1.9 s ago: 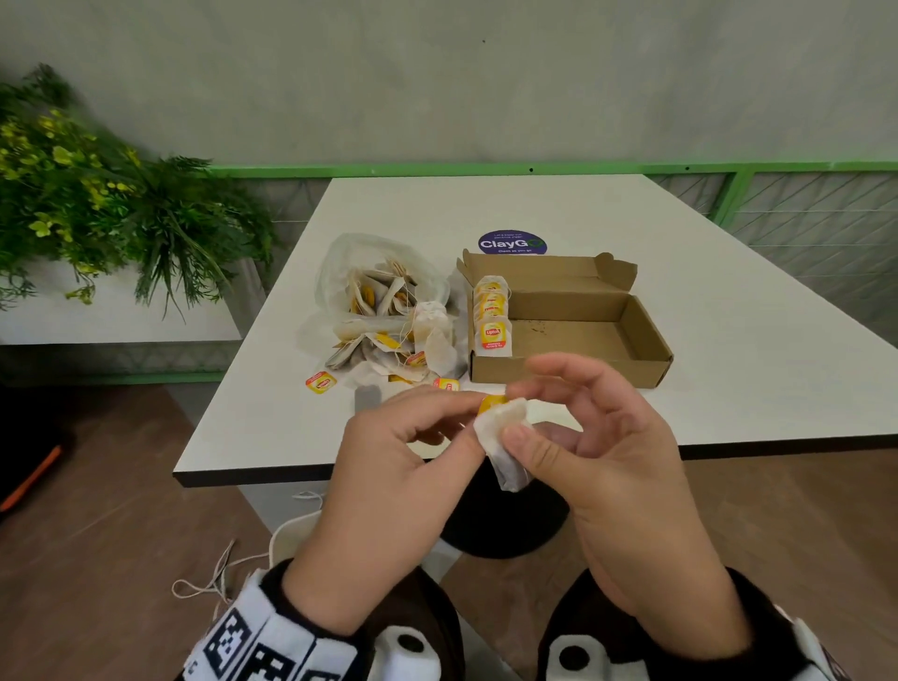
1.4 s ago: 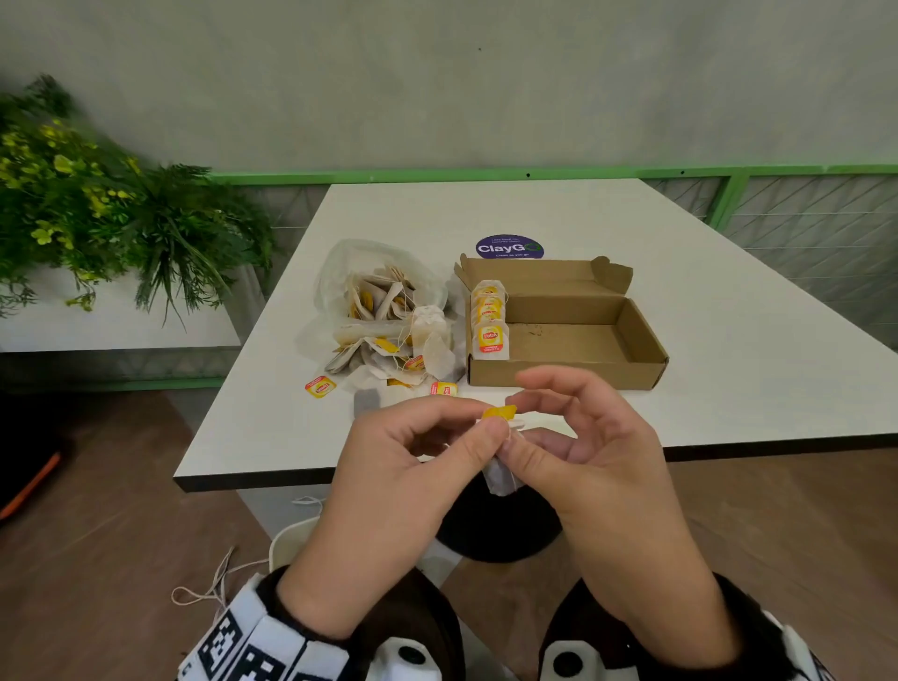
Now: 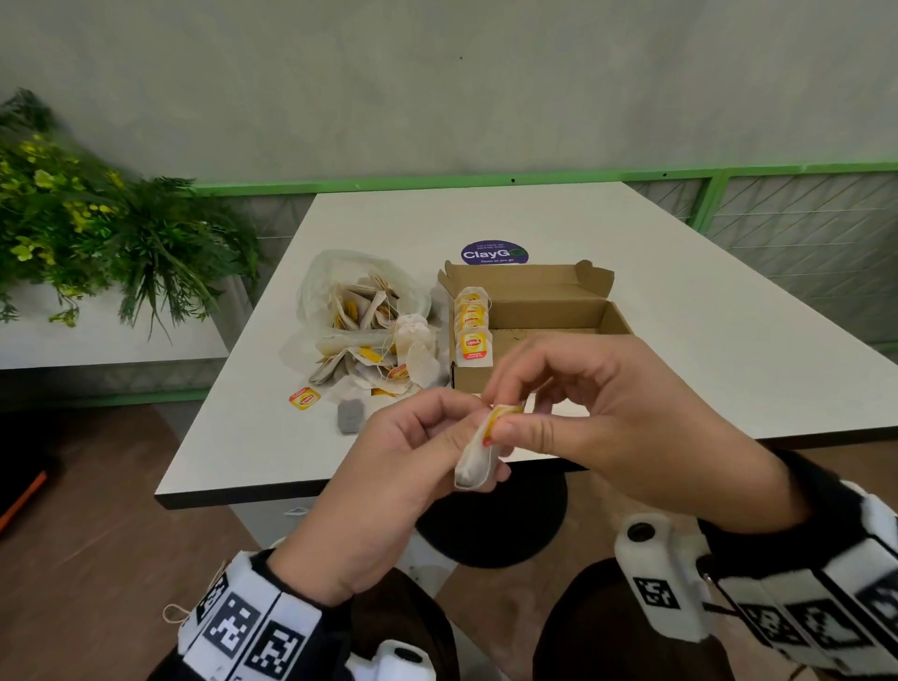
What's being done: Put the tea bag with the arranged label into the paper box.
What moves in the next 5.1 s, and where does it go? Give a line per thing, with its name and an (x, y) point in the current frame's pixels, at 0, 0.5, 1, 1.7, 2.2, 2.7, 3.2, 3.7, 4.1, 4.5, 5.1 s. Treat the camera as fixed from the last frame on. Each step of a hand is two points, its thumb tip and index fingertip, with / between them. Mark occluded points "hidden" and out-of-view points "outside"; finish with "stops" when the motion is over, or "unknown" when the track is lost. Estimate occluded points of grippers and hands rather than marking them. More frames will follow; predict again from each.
tea bag with yellow label: (480, 448) (485, 414) (489, 430) (481, 459) (460, 455) (477, 451) (531, 301) (501, 321) (495, 325) hidden hidden
left hand: (487, 423)/(505, 427) (473, 411)/(499, 406) (471, 429)/(486, 400) (482, 435)/(499, 444) (452, 421)/(495, 433) (472, 437)/(502, 449) (375, 390)/(377, 366) (367, 394)/(372, 381) (391, 408)/(393, 389) (383, 409)/(386, 393) (408, 352)/(413, 347)
right hand: (494, 427)/(501, 411) (495, 389)/(502, 375) (505, 385)/(501, 371) (485, 398)/(478, 406) (472, 431)/(466, 416) (476, 426)/(475, 420) (530, 283)/(541, 285) (495, 301)/(501, 303) (468, 292)/(471, 296) (405, 356)/(423, 363) (408, 318)/(404, 285)

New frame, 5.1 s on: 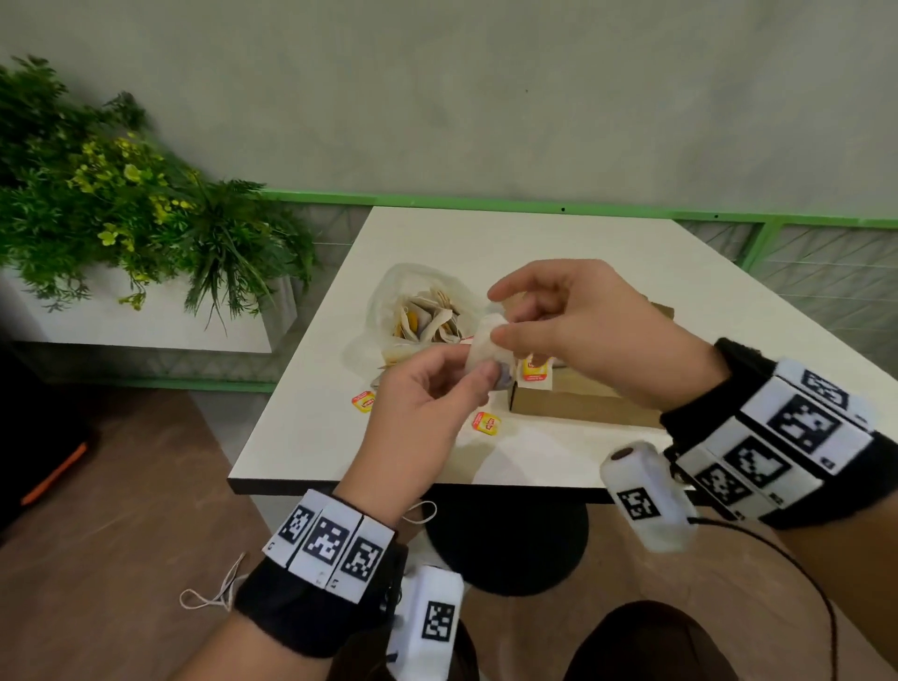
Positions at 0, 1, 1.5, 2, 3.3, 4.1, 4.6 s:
tea bag with yellow label: (490, 351) (589, 314) (566, 325) (579, 319) (609, 365) (584, 467) (595, 460)
left hand: (486, 369)/(490, 364) (472, 360)/(481, 353) (572, 397)/(561, 362) (553, 412)/(569, 410) (612, 465)/(612, 451) (559, 394)/(572, 376) (563, 405)/(597, 380)
right hand: (493, 336)/(490, 305) (599, 298)/(591, 299) (573, 315)/(557, 312) (589, 308)/(582, 313) (587, 352)/(585, 364) (571, 454)/(565, 442) (583, 451)/(610, 402)

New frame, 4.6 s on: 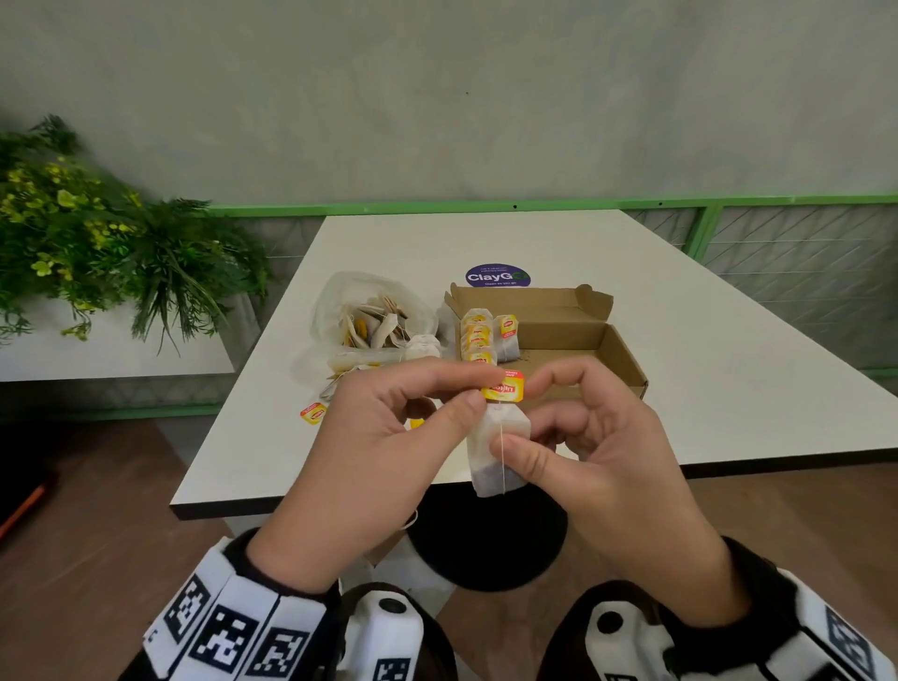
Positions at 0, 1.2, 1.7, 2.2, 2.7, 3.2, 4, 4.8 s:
tea bag with yellow label: (498, 449) (529, 494) (529, 337) (507, 340) stops
white tea bag with string: hidden hidden hidden hidden hidden hidden (445, 382) (467, 371)
left hand: (478, 399)/(507, 372) (526, 454)/(518, 357) (368, 400)/(371, 377) (368, 405)/(371, 395) (395, 444)/(399, 416) (393, 411)/(405, 399) (457, 429)/(458, 409) (448, 422)/(448, 441)
right hand: (498, 442)/(522, 392) (543, 443)/(513, 432) (527, 317)/(533, 319) (498, 317)/(504, 317) (454, 387)/(451, 384) (404, 428)/(401, 389) (457, 387)/(462, 392) (469, 378)/(474, 384)

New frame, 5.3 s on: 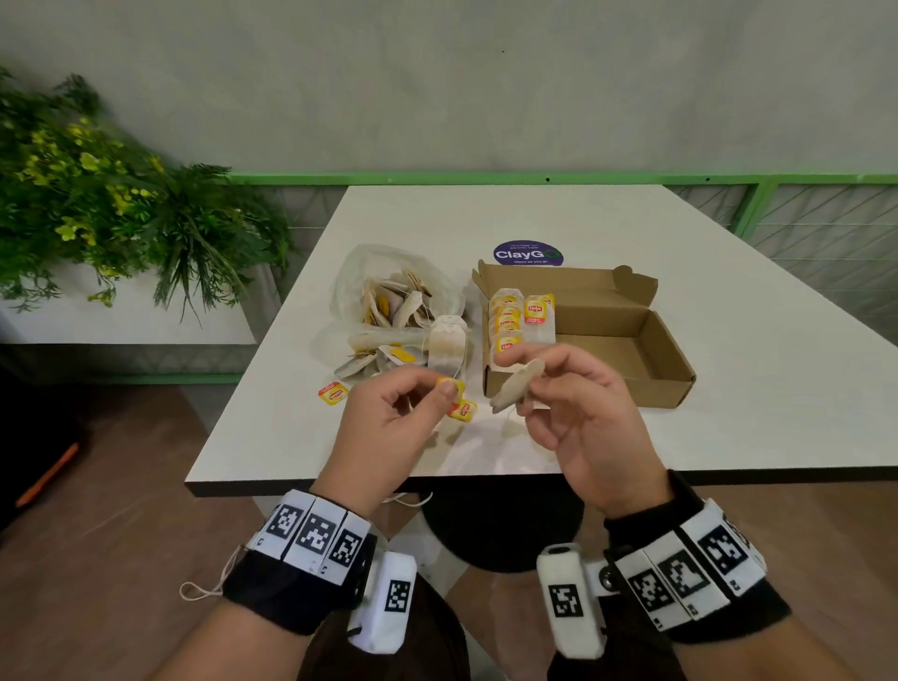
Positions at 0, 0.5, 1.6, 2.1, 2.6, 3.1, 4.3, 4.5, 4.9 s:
white tea bag with string: (516, 385) (548, 335) (537, 460) (562, 408) (545, 338) (543, 346) stops
left hand: (453, 383)/(459, 394) (427, 392)/(403, 333) (516, 407)/(518, 431) (487, 400)/(501, 381) (407, 391)/(418, 387) (444, 432)/(459, 415) (433, 414)/(436, 406) (444, 436)/(463, 396) (500, 418)/(508, 416)
right hand: (533, 387)/(523, 383) (561, 342)/(547, 333) (543, 439)/(521, 412) (563, 396)/(557, 413) (557, 341)/(558, 337) (574, 335)/(569, 332) (553, 422)/(552, 427) (552, 419)/(552, 428) (559, 414)/(565, 428)

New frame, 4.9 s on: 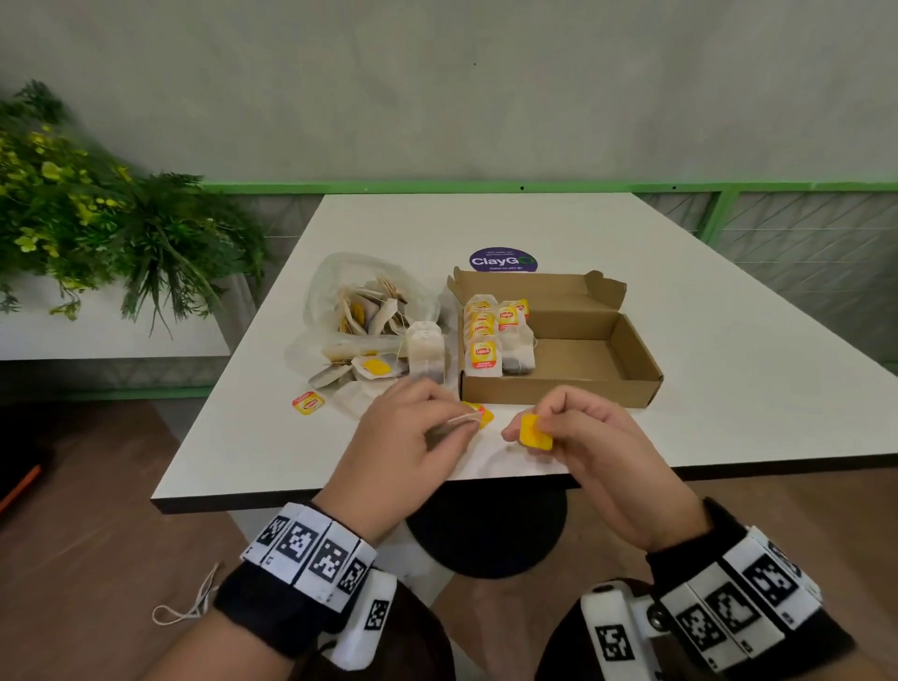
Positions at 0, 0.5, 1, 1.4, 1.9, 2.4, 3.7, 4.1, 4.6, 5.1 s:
tea bag with yellow label: (455, 424) (422, 429) (438, 457) (440, 459) (443, 450) (434, 441) (407, 449) (389, 419) (430, 426) (425, 430)
left hand: (474, 422)/(482, 420) (449, 402)/(459, 416) (461, 442)/(464, 460) (457, 441)/(469, 458) (458, 441)/(464, 460) (441, 424)/(446, 449) (418, 424)/(426, 439) (395, 383)/(407, 398) (445, 415)/(456, 396) (414, 412)/(423, 403)
right hand: (532, 417)/(538, 430) (526, 404)/(520, 403) (493, 404)/(492, 407) (493, 400)/(491, 407) (485, 404)/(479, 413) (489, 400)/(480, 406) (519, 366)/(511, 366) (523, 416)/(511, 420) (614, 302)/(616, 279) (489, 413)/(479, 402)

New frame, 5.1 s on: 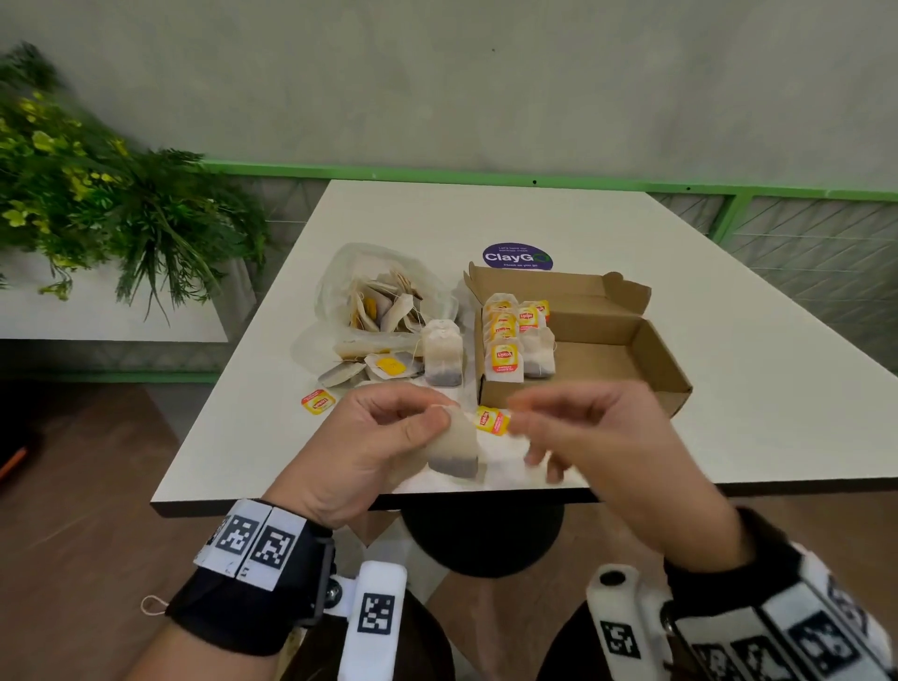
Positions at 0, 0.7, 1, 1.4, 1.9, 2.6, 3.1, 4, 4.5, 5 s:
tea bag with yellow label: (452, 441) (437, 404) (433, 400) (454, 429) (459, 418) (446, 399) (458, 412) (462, 428) stops
left hand: (447, 425)/(450, 412) (427, 381)/(429, 381) (425, 373)/(428, 377) (450, 396)/(452, 393) (466, 422)/(461, 382) (448, 405)/(440, 364) (462, 417)/(463, 389) (465, 429)/(474, 416) (466, 423)/(468, 382) (458, 418)/(473, 393)
right hand: (519, 424)/(508, 412) (461, 486)/(455, 504) (495, 492)/(480, 470) (470, 409)/(467, 400) (476, 391)/(480, 387) (496, 400)/(487, 381) (488, 382)/(483, 380) (479, 375)/(466, 369) (461, 396)/(465, 370) (479, 398)/(477, 393)

